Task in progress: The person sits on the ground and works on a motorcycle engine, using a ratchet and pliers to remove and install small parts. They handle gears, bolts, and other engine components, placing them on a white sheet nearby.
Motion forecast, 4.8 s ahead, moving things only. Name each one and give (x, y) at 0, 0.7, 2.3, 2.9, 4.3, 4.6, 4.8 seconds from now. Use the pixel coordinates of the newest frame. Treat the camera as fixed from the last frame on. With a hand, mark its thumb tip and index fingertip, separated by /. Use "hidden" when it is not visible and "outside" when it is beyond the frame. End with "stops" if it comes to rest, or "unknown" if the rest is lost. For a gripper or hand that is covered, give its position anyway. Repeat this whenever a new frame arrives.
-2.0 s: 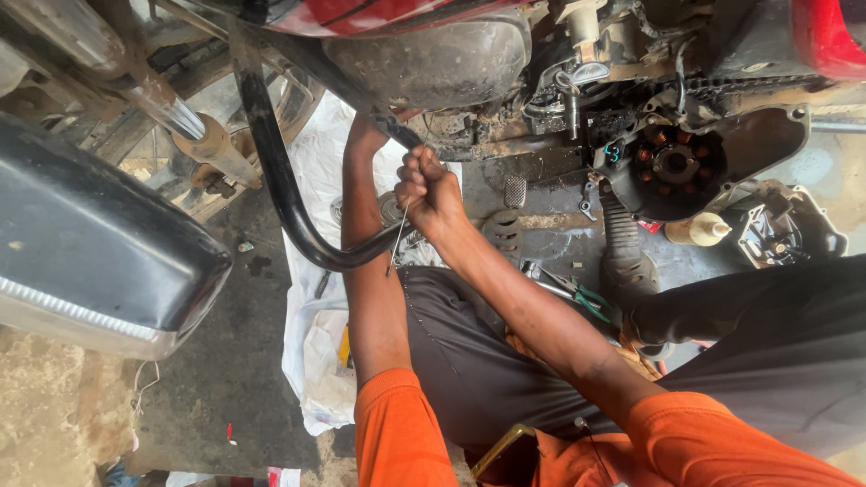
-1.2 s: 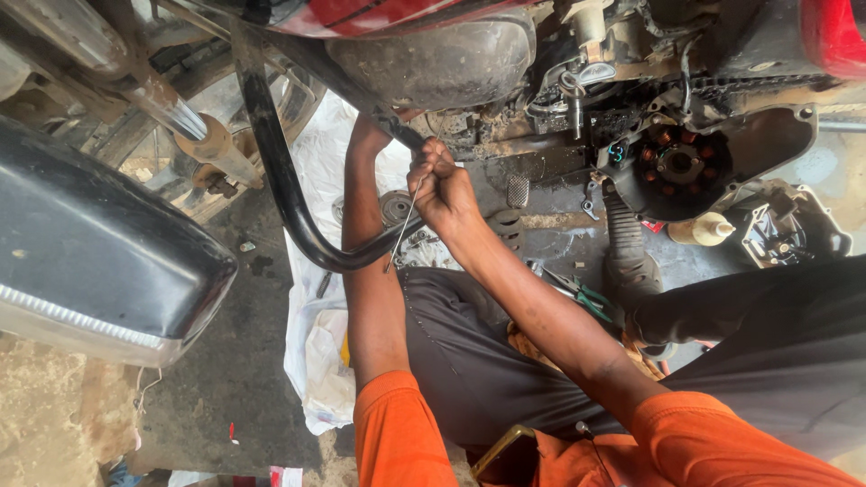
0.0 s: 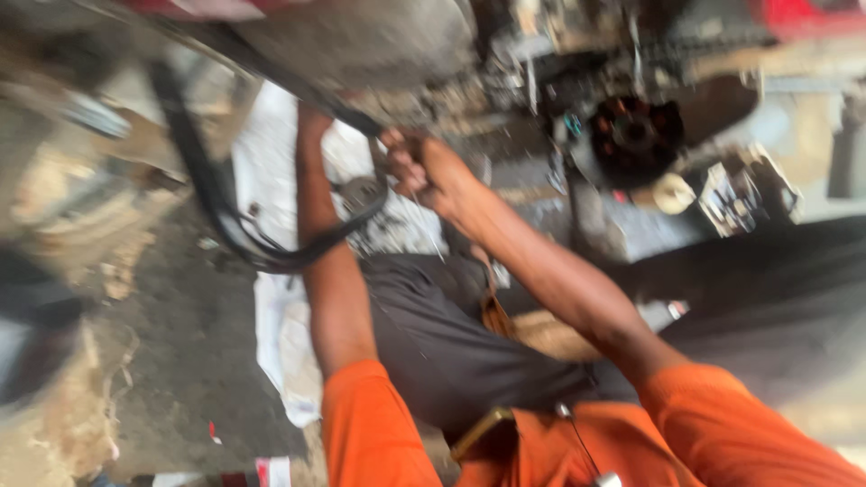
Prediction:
green-handled long-nose pliers: hidden hidden (537, 271) (556, 301) (553, 322) (441, 217) (410, 166)
right hand: (398, 144)/(393, 141) (367, 126)/(353, 134) (545, 285)/(547, 262) (540, 294)/(546, 302) (572, 339)/(548, 324) (458, 265)/(455, 236) (407, 218)/(413, 189)

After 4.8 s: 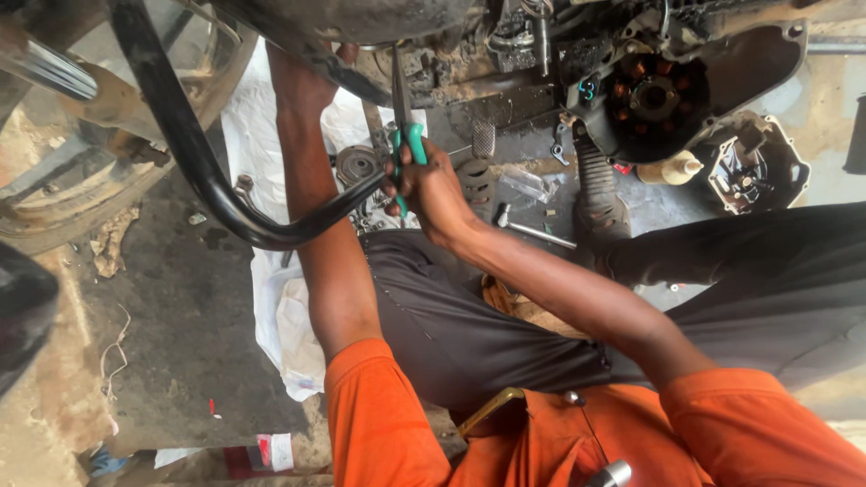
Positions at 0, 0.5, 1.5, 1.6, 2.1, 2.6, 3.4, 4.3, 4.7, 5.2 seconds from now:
green-handled long-nose pliers: (405, 131) (363, 116) (379, 129) (376, 130) (389, 113) (396, 121) (384, 46) (389, 104) stops
left hand: (362, 36)/(334, 32) (361, 34)/(340, 14) (362, 48)/(345, 27) (362, 43)/(349, 29) (368, 42)/(347, 30) (362, 48)/(338, 19) outside (355, 43)/outside (343, 39)/outside (346, 48)/outside
right hand: (402, 188)/(408, 156) (333, 128)/(349, 121) (362, 170)/(369, 136) (363, 174)/(368, 136) (366, 157)/(372, 121) (383, 173)/(387, 143) (376, 107)/(369, 68) (383, 148)/(383, 123) (378, 152)/(380, 121) (378, 155)/(375, 129)

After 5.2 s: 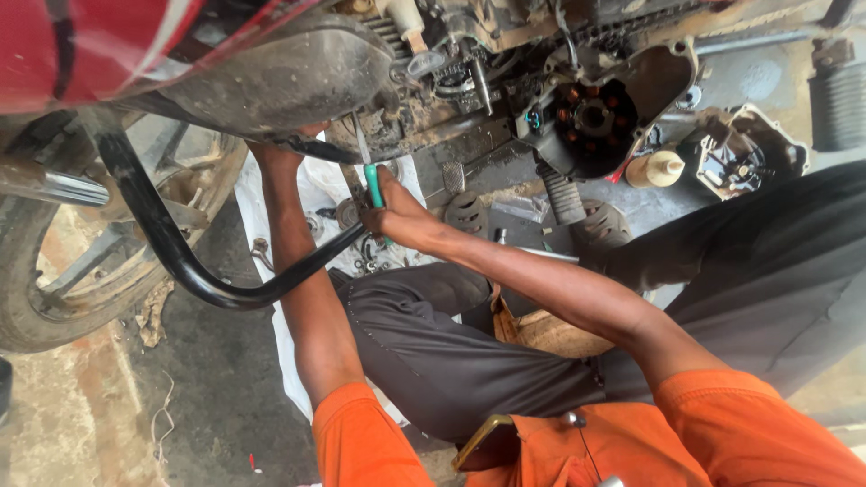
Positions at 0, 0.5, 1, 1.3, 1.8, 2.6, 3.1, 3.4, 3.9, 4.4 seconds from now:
green-handled long-nose pliers: (369, 172) (439, 285) (551, 236) (523, 206) (515, 210) (503, 178) (511, 192) (507, 193) (507, 193) hidden
left hand: (333, 116)/(283, 79) (332, 134)/(309, 108) (273, 140)/(266, 146) (296, 174)/(287, 173) (442, 102)/(440, 80) outside (393, 59)/(374, 35) (381, 50)/(373, 32) (503, 19)/outside (664, 32)/outside
right hand: (370, 217)/(366, 191) (467, 321)/(450, 300) (573, 263)/(561, 245) (533, 230)/(521, 206) (526, 252)/(496, 232) (504, 208)/(478, 188) (507, 245)/(475, 224) unknown

